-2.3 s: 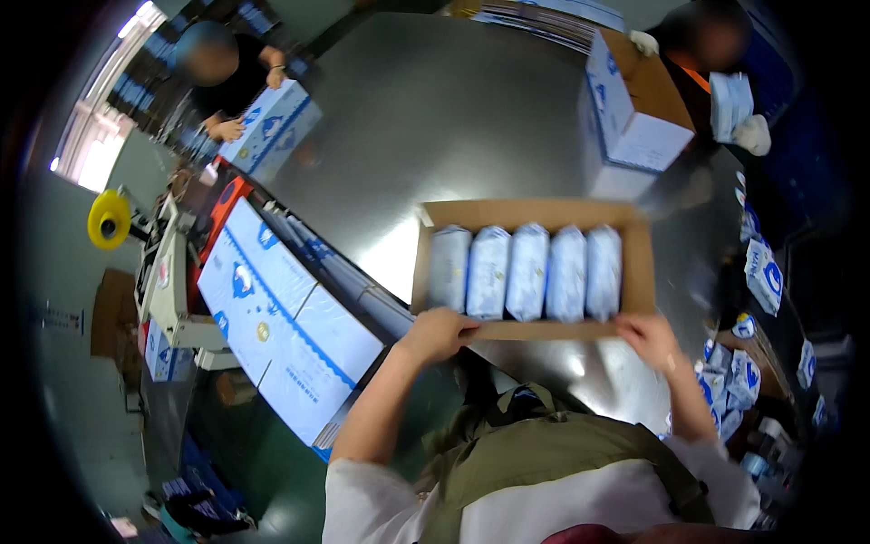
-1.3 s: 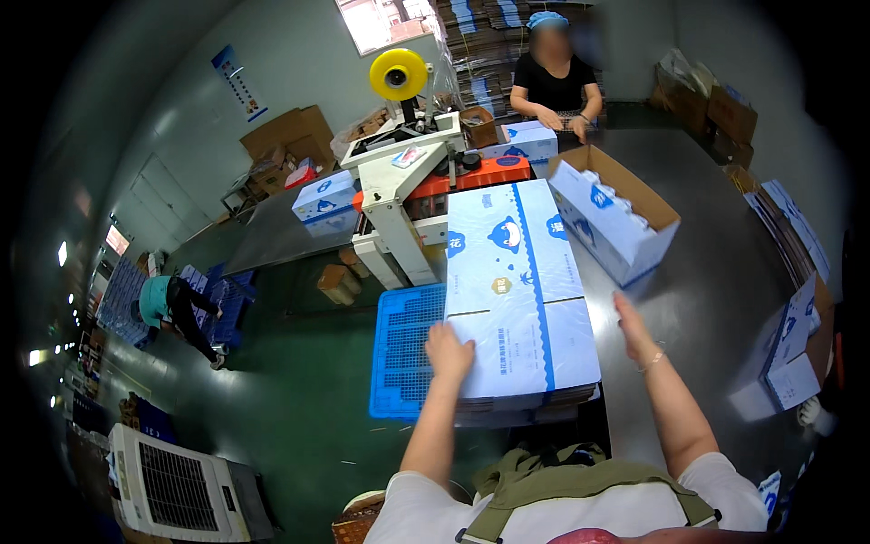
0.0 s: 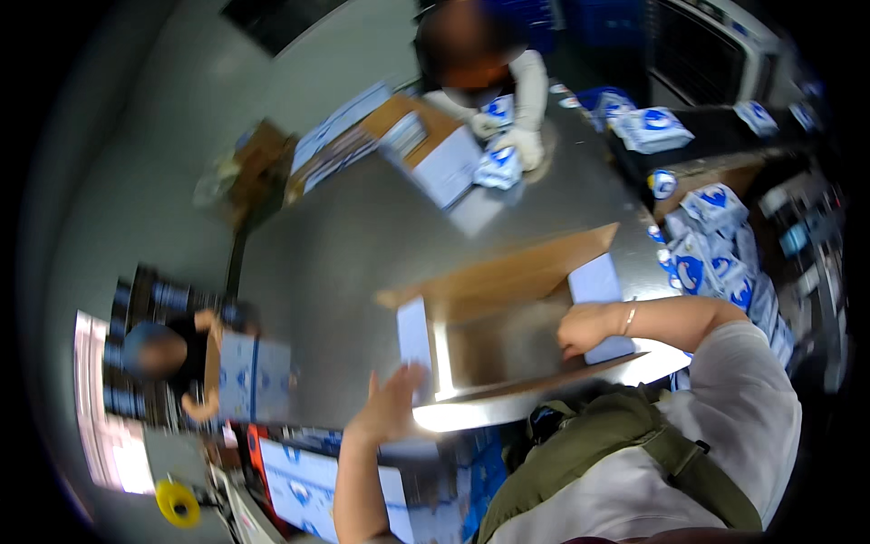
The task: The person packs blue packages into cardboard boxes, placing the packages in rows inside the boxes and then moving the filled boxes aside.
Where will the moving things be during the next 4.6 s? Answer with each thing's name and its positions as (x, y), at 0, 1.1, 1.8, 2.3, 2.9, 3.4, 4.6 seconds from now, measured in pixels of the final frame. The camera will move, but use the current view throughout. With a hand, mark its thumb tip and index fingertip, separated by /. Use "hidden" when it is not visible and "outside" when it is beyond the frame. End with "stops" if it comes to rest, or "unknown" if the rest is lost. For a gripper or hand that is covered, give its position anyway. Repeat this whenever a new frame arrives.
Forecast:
blue printed cardboard box: (506, 326) (505, 269) (461, 327) (451, 327) (435, 333) (430, 337) (435, 324)
blue wipes package: hidden (791, 133) (791, 133) (791, 133) (791, 133) (593, 200) (406, 388)
left hand: (437, 432)/(418, 367) (487, 369)/(482, 352) (403, 392)/(401, 399) (399, 392)/(399, 399) (388, 396)/(382, 394) (386, 399)/(378, 400) (377, 384)/(368, 390)
right hand: (568, 358)/(574, 346) (563, 328)/(560, 312) (522, 339)/(512, 327) (510, 332)/(482, 311) (520, 300)/(497, 281) (598, 213)/(589, 195) (544, 332)/(537, 304)

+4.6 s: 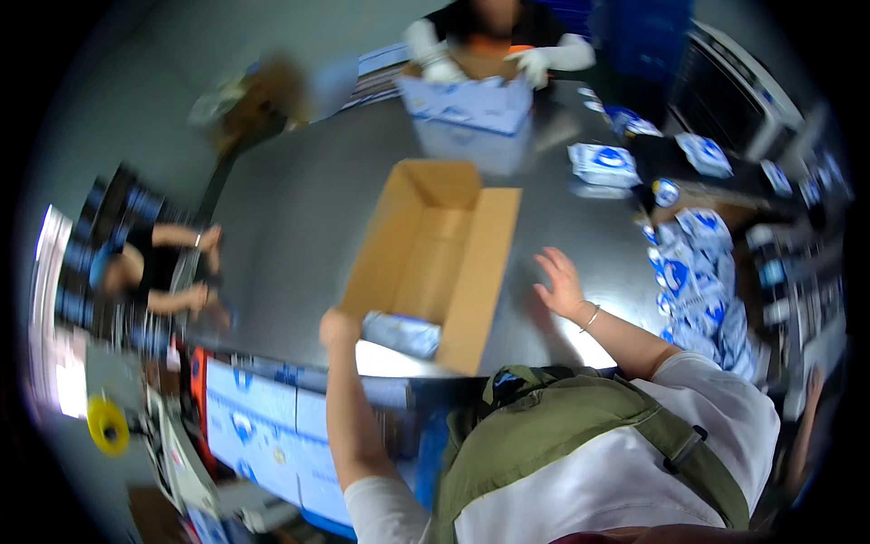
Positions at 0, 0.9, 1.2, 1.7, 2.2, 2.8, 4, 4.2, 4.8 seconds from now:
pair of blue wipes packages: (604, 166) (598, 150) (578, 180) (574, 317) (539, 295) (542, 304) (542, 329) (539, 331) (547, 313)
pair of blue wipes packages: hidden hidden (615, 159) (615, 159) (615, 159) (615, 159) (604, 220) (604, 219) (601, 260)
left hand: (358, 310)/(345, 316) (521, 354)/(505, 318) (518, 351)/(505, 315) (529, 370)/(523, 365) (532, 325)/(498, 297) (561, 299)/(544, 270) (556, 321)/(541, 289) (514, 342)/(490, 340) (535, 325)/(504, 318)
right hand: (540, 292)/(539, 263) (618, 155)/(605, 128) (591, 181)/(576, 158) (577, 353)/(574, 308) (532, 295)/(525, 260) (648, 200)/(647, 170) (609, 233)/(611, 187) (609, 223)/(601, 196) (628, 254)/(611, 237)

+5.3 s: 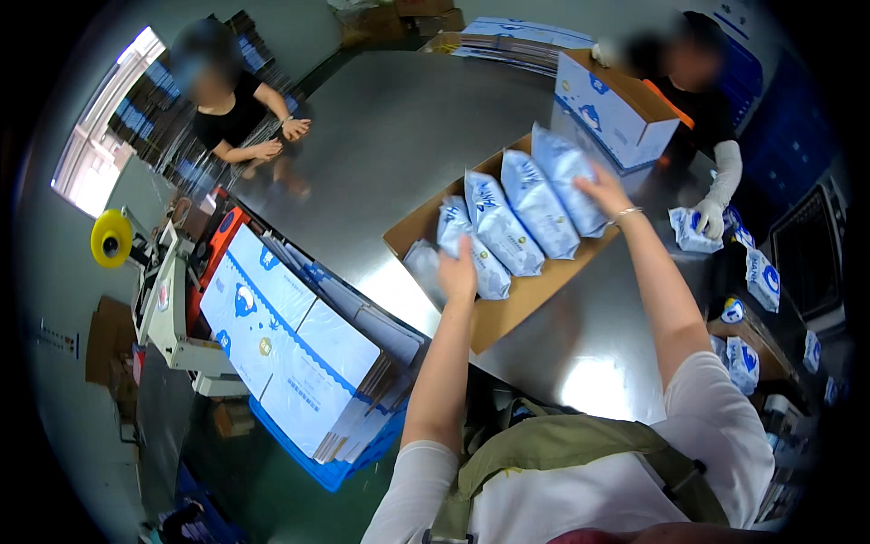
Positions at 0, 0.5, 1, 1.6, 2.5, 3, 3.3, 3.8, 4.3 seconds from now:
blue printed cardboard box: (506, 245) (524, 269) (520, 298) (292, 148) stops
blue printed cardboard box: (292, 340) (292, 340) (292, 340) (276, 338) (577, 280) (636, 279) (635, 294) (660, 294) (612, 313)
pair of blue wipes packages: (489, 237) (503, 271) (503, 271) hidden hidden hidden hidden hidden hidden
pair of blue wipes packages: (555, 193) (572, 285) (572, 285) hidden hidden hidden hidden hidden hidden
left hand: (480, 252)/(451, 250) (476, 342)/(476, 324) (434, 330)/(421, 290) (308, 405)/(293, 409) (440, 295)/(423, 222) (531, 276)/(512, 223) (478, 279)/(449, 269) (591, 337)/(593, 316) (578, 350)/(577, 321)
right hand: (581, 190)/(586, 168) (617, 328)/(617, 318) (592, 323)/(576, 320) (344, 300)/(352, 288) (593, 349)/(607, 349) (661, 262)/(666, 246) (613, 348)/(628, 301) (650, 348)/(640, 340) (625, 338)/(642, 317)

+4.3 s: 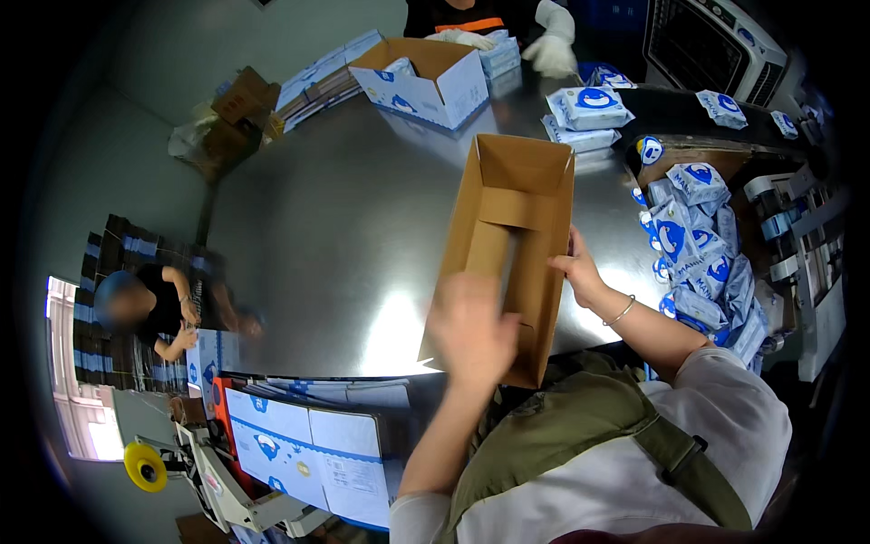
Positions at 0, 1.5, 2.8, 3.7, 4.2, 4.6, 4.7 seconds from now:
blue printed cardboard box: (503, 258) (422, 279) (446, 254) (382, 267) stops
blue wipes package: (722, 109) (722, 109) (426, 344) (372, 343) stops
pair of blue wipes packages: hidden (691, 90) (691, 90) (581, 116) (574, 187) (584, 291) (579, 282)
left hand: (500, 310)/(478, 289) (376, 336)/(361, 343) (376, 316)/(373, 324) (413, 343)/(396, 326) (445, 354)/(439, 338) (475, 372)/(460, 346) (482, 357)/(477, 335)
right hand: (547, 260)/(554, 228) (536, 191)/(524, 162) (426, 330)/(423, 317) (596, 118)/(575, 92) (573, 194)/(558, 174) (562, 323)/(549, 281) (556, 309)/(544, 256)

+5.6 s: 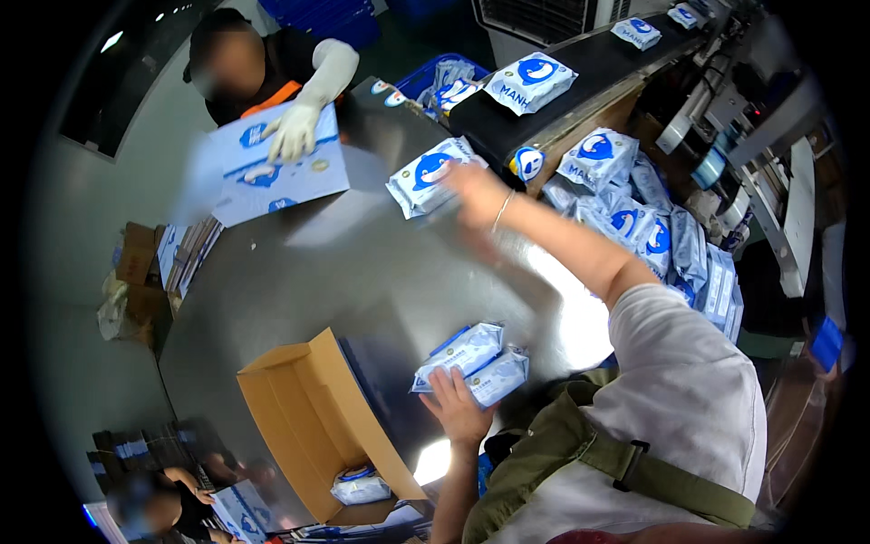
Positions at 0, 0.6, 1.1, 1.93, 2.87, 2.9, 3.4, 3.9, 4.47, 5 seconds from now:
blue printed cardboard box: (326, 428) (326, 428) (326, 428) (326, 428) (326, 428) (326, 428) (326, 428) (423, 411) (222, 497) (222, 497)
pair of blue wipes packages: (472, 367) (476, 365) (491, 372) (477, 403) (333, 444) (334, 447) (376, 425) (398, 433) (398, 433) hidden
pair of blue wipes packages: (432, 178) (420, 170) (485, 274) (465, 326) (308, 376) (308, 376) (406, 366) (406, 366) (406, 366) hidden
left hand: (495, 402)/(451, 372) (490, 403)/(450, 372) (485, 415)/(470, 367) (475, 415)/(489, 413) (365, 444)/(346, 459) (372, 442)/(349, 456) (382, 390)/(361, 381) (442, 483)/(425, 468) outside outside
right hand: (464, 209)/(434, 184) (422, 172)/(399, 152) (484, 292)/(458, 278) (460, 314)/(449, 290) (312, 363)/(299, 350) (319, 365)/(305, 353) (529, 337)/(524, 330) (445, 336)/(427, 355) (315, 468)/(320, 459) (282, 471)/(281, 472)

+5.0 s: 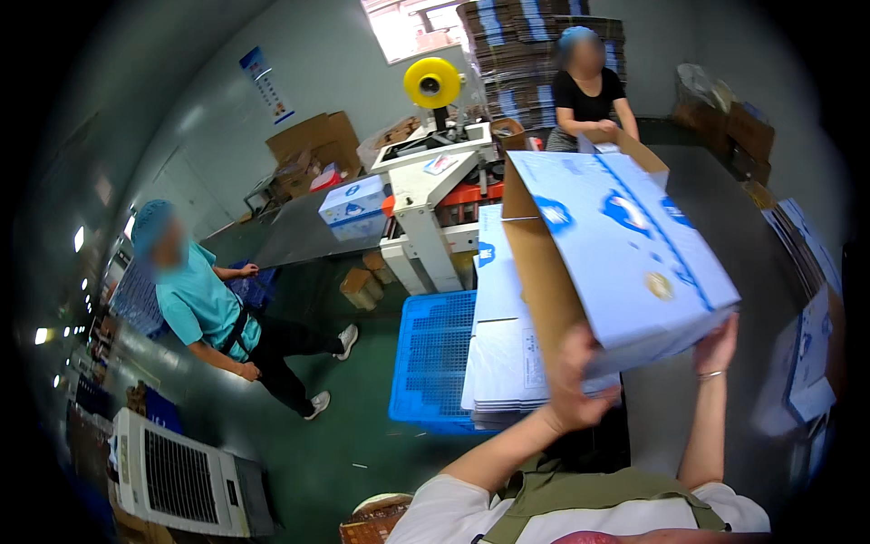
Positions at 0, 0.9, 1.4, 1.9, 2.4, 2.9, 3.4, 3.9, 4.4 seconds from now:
blue printed cardboard box: (612, 265) (741, 439) (748, 453) (755, 461) (739, 458) (736, 418) (722, 415) (727, 421) (744, 428)
blue wipes package: hidden hidden hidden hidden hidden hidden hidden (717, 528) (734, 430)
left hand: (612, 384)/(596, 341) (684, 390)/(700, 369) (702, 403)/(701, 376) (716, 469)/(733, 459) (691, 416)/(712, 388) (697, 378)/(699, 358) (688, 373)/(690, 353) (692, 374)/(693, 356) (710, 372)/(697, 364)
right hand: (733, 318)/(717, 304) (713, 469)/(715, 469) (712, 479)/(745, 459) (704, 506)/(702, 499) (705, 492)/(724, 487) (686, 463)/(677, 471) unknown

